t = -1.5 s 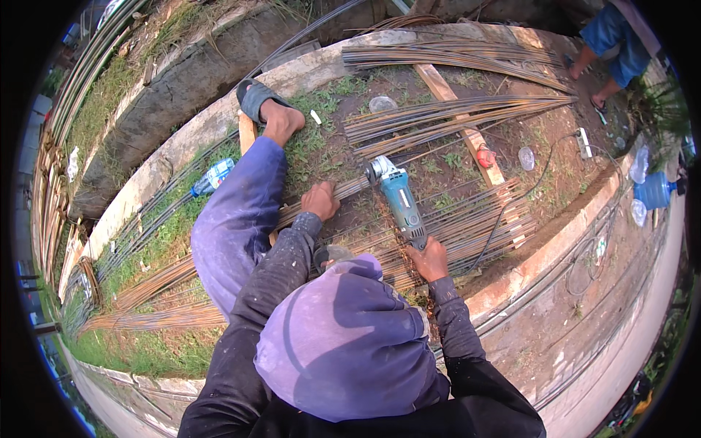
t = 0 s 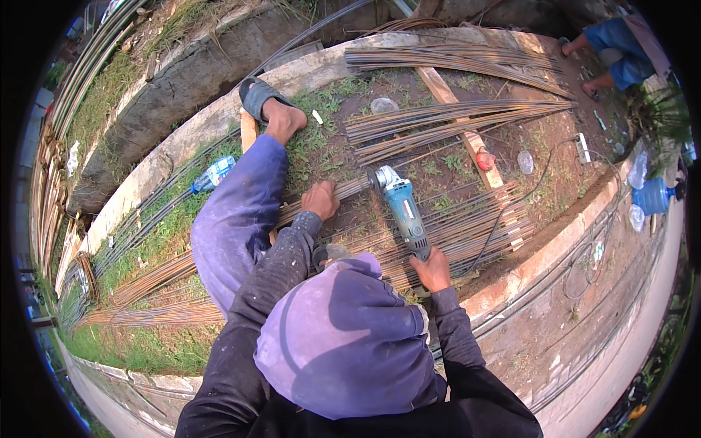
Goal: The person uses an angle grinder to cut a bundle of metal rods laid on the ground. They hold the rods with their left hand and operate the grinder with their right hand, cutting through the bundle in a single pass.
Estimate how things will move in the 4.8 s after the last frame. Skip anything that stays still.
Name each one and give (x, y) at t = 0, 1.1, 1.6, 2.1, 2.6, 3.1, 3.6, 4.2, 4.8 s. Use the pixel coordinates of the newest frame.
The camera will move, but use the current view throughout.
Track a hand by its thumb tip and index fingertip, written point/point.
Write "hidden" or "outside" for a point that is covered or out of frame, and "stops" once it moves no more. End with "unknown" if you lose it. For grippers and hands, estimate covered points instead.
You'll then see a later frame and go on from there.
teal angle grinder: (404, 211) (433, 209) (443, 206) (439, 192) (434, 191) (432, 193) (438, 193) stops
left hand: (334, 202)/(333, 184) (336, 207)/(334, 192) (326, 212)/(320, 176) (334, 209)/(323, 182) (333, 201)/(321, 176) (336, 172)/(329, 151) (271, 200)/(278, 167) (234, 279)/(233, 259) (255, 201)/(252, 177)
right hand: (413, 259)/(425, 256) (425, 263)/(429, 262) (427, 251)/(429, 253) (417, 226)/(417, 228) (407, 227)/(405, 231) (395, 242)/(400, 248) (497, 268)/(478, 250) (400, 294)/(398, 280) (438, 276)/(400, 231)

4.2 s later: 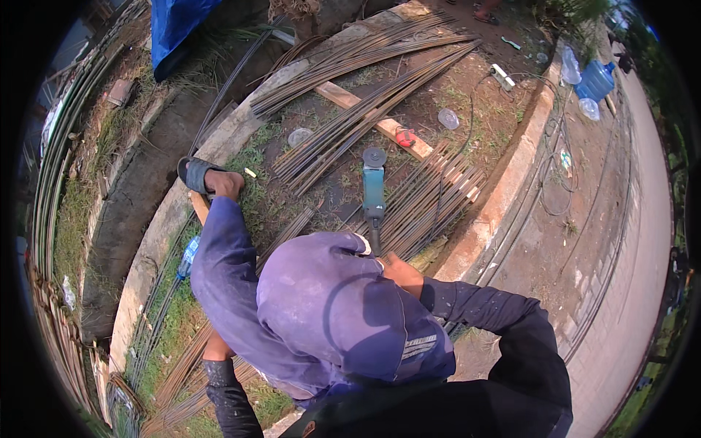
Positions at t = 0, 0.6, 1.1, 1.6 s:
left hand: (243, 337)/(236, 321) (218, 266)/(212, 249) (223, 244)/(223, 225) (237, 224)/(236, 209)
right hand: (379, 290)/(372, 279) (348, 262)/(318, 241) (395, 117)/(396, 109) (394, 120)/(402, 122)

